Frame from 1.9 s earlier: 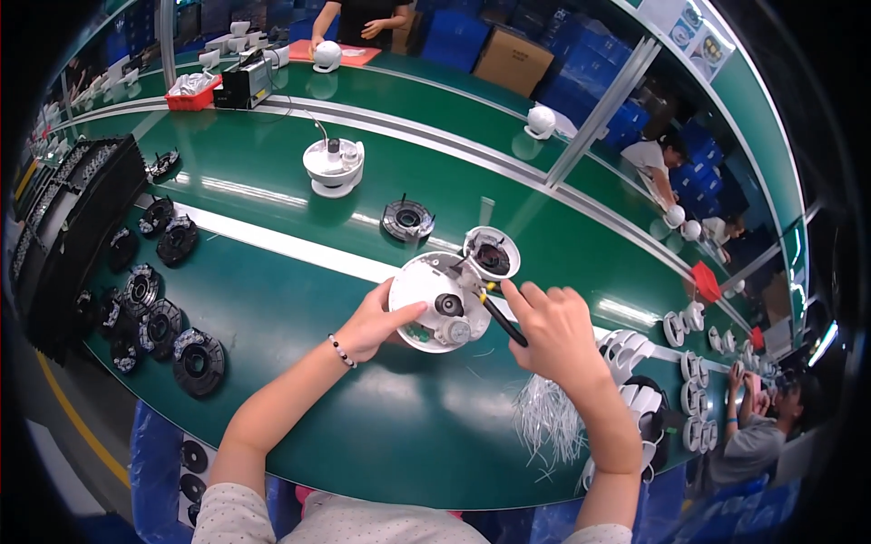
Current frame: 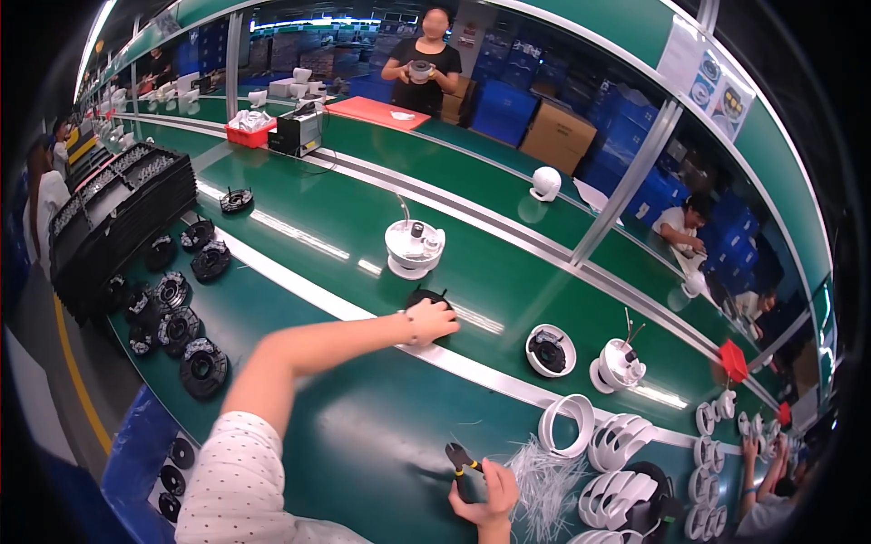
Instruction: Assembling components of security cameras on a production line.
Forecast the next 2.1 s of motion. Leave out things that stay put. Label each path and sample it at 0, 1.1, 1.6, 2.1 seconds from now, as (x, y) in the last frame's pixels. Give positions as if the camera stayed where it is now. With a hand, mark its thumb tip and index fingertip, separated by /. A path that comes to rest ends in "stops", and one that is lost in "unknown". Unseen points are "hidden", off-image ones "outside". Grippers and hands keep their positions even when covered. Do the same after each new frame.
yellow and black cutting pliers: (465, 472) (479, 464) (496, 367) (497, 382)
white camera housing with wires: (414, 248) (440, 255) (443, 338) (446, 363)
black ring with circuit board: (427, 305) (271, 296) stops
left hand: (437, 332)/(452, 327) (440, 276)/(439, 257) (410, 352)/(436, 313) (415, 375)/(442, 332)
right hand: (459, 483)/(484, 461) (466, 480)/(494, 457) (505, 406)/(515, 359) (510, 420)/(514, 374)

